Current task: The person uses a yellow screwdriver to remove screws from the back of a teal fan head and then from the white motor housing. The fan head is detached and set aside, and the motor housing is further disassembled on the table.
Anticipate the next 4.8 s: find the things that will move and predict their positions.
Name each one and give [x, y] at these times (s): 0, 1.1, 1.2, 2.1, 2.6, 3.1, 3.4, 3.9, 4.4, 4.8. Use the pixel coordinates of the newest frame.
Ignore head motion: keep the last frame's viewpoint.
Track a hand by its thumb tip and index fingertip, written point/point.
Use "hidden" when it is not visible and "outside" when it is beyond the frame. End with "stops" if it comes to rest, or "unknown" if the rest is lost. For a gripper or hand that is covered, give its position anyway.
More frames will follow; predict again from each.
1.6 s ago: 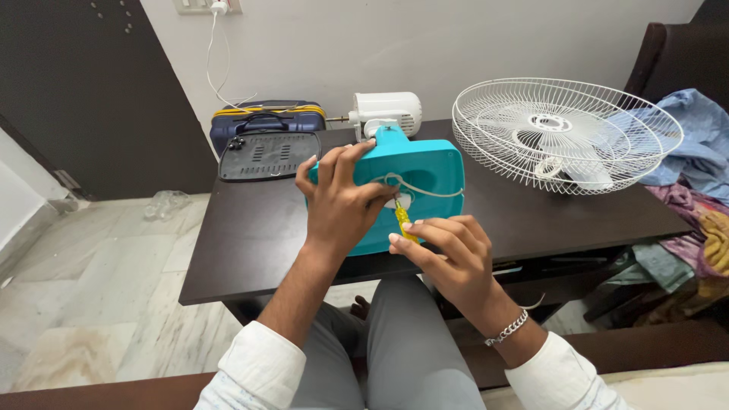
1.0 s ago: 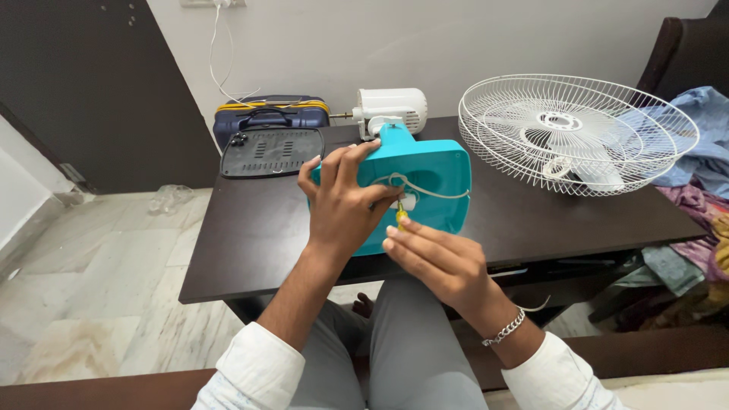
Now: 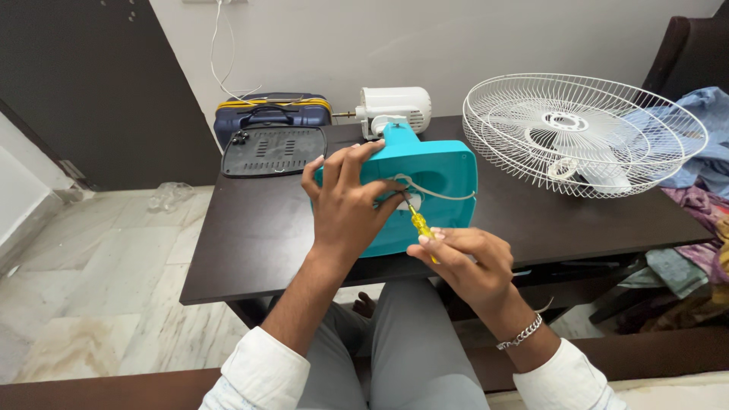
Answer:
right hand: [410, 248]/[425, 242] [415, 241]/[411, 235] [420, 241]/[408, 237] [406, 254]/[412, 242] [414, 240]/[422, 229] [405, 248]/[398, 241] [399, 251]/[404, 242] [409, 256]/[401, 249] [408, 249]/[406, 246] [425, 241]/[419, 240]

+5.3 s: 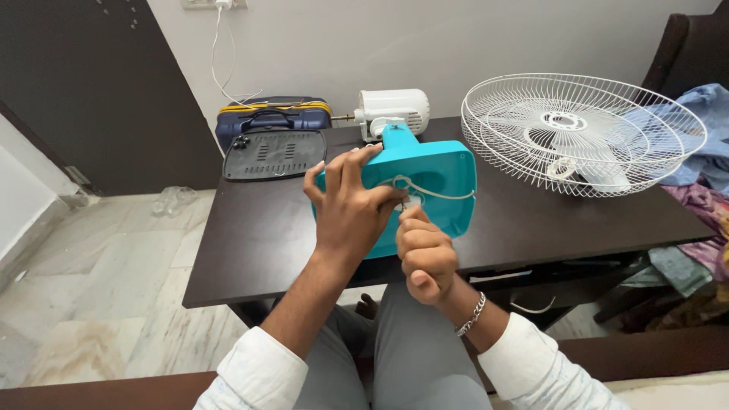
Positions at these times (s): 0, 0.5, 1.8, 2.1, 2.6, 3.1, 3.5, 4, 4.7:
right hand: [414, 276]/[417, 273] [423, 263]/[424, 263] [403, 278]/[410, 278] [419, 259]/[417, 261] [414, 267]/[413, 267] [410, 251]/[414, 252] [428, 289]/[418, 273] [440, 259]/[420, 242] [450, 258]/[437, 255]

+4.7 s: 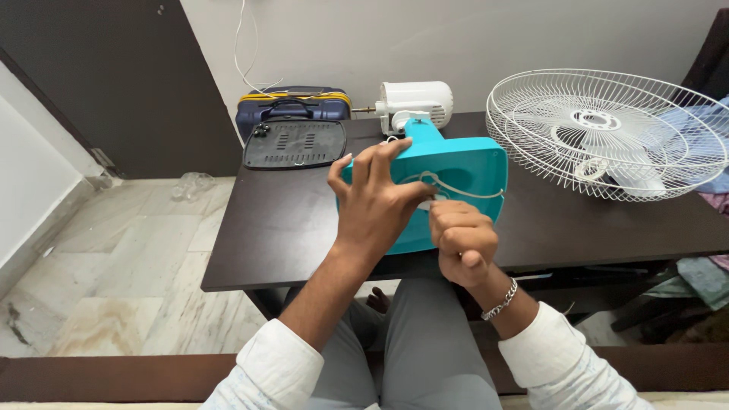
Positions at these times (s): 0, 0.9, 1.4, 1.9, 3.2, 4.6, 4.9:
yellow screwdriver: [439, 210] [439, 208] [438, 214] [435, 214] [451, 220] [453, 225] [449, 218]
right hand: [474, 256]/[458, 252] [460, 269]/[465, 255] [426, 284]/[435, 261] [426, 279]/[435, 268] [442, 249]/[453, 232] [437, 241]/[443, 242] [450, 239]/[455, 242]

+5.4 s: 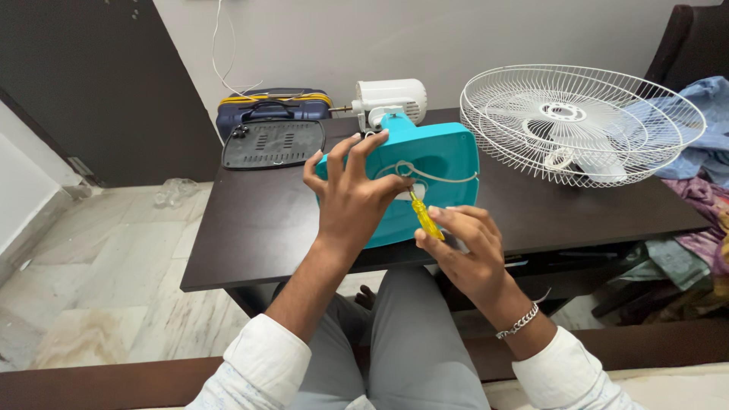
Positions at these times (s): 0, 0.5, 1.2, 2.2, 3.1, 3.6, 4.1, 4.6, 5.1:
yellow screwdriver: [425, 216] [420, 212] [421, 210] [424, 221] [412, 221] [418, 219] [454, 246] [422, 206] [415, 209]
left hand: [411, 190]/[402, 187] [408, 188]/[397, 181] [409, 195]/[400, 160] [416, 216]/[418, 207] [412, 210]/[408, 201] [406, 202]/[402, 196] [397, 187]/[396, 175] [391, 188]/[394, 177] [398, 196]/[392, 187]
right hand: [415, 240]/[418, 232] [424, 233]/[427, 235] [415, 238]/[423, 223] [417, 240]/[431, 239] [404, 240]/[405, 239] [406, 230]/[422, 211] [436, 237]/[446, 233] [399, 200]/[413, 180] [401, 205]/[414, 181]

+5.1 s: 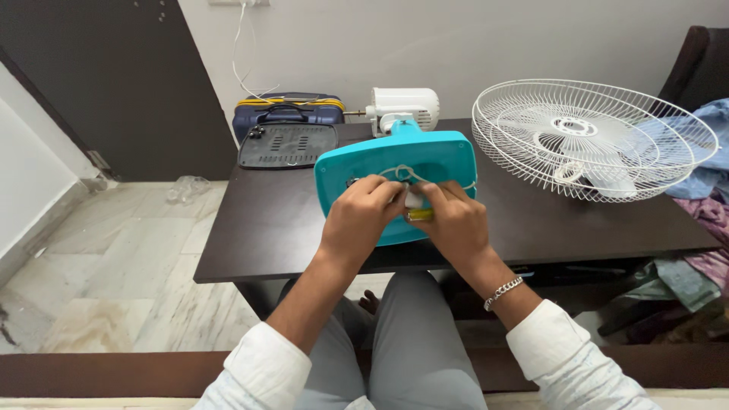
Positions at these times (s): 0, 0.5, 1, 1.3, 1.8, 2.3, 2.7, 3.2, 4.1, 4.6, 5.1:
yellow screwdriver: [420, 214] [420, 228] [424, 234] [424, 237] [429, 249] [426, 264] [419, 267] [387, 264] [456, 278] [498, 250] [521, 220]
teal fan base with white motor: [396, 184] [396, 184] [396, 184] [396, 184] [396, 184] [396, 184] [396, 184] [396, 184] [396, 184] [399, 188] [401, 127]
white cylindrical capacitor: [412, 198] [396, 208] [391, 205] [388, 204] [396, 219] [392, 236] [387, 243] [358, 239] [442, 263] [484, 241] [508, 215]
black switch block with white buttons: [352, 193] [352, 193] [352, 193] [352, 193] [352, 193] [356, 206] [353, 213] [338, 230] [429, 251] [466, 232] [484, 206]
small metal clip with screw: [401, 195] [275, 160] [284, 170] [287, 172] [286, 163] stops
left hand: [405, 200]/[398, 191] [272, 162]/[270, 154] [275, 170]/[275, 165] [279, 172]/[278, 170] [298, 182]/[293, 177] [372, 224]/[345, 181] [366, 225]/[345, 192] [344, 243]/[348, 218] [435, 271]/[439, 227] [359, 236]/[349, 221] [339, 152]/[332, 138]
right hand: [406, 210]/[421, 186] [396, 217]/[411, 200] [397, 225]/[413, 207] [395, 231]/[412, 206] [408, 240]/[413, 214] [408, 252]/[406, 232] [397, 259]/[398, 236] [364, 258]/[371, 229] [425, 277]/[443, 232] [462, 245]/[470, 219] [480, 215]/[489, 193]

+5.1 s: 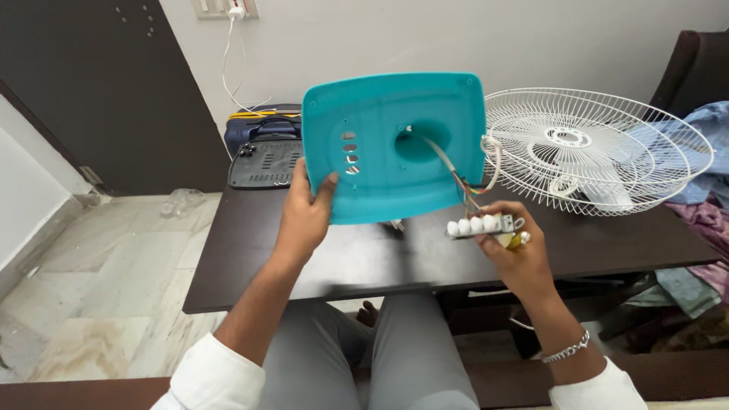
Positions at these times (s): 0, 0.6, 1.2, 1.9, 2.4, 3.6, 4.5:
yellow screwdriver: [518, 240] [514, 255] [445, 302] [352, 314] [326, 328] [448, 280] [501, 211]
teal fan base with white motor: [394, 148] [402, 140] [437, 166] [432, 226] [416, 233] [411, 227] [410, 217]
white cylindrical capacitor: [505, 238] [499, 253] hidden hidden hidden hidden hidden
black switch block with white buttons: [481, 227] [475, 241] [418, 284] hidden hidden [313, 243] [299, 240]
left hand: [333, 175]/[326, 161] [326, 154]/[317, 96] [407, 94]/[453, 64] [501, 183]/[506, 167] [437, 208]/[439, 184] [300, 252]/[320, 230] [304, 237]/[303, 226]
right hand: [478, 235]/[485, 213] [471, 248]/[479, 230] [415, 297]/[423, 266] [333, 287]/[326, 283] [310, 282]/[304, 276] [415, 282]/[430, 296] [460, 197]/[486, 207]

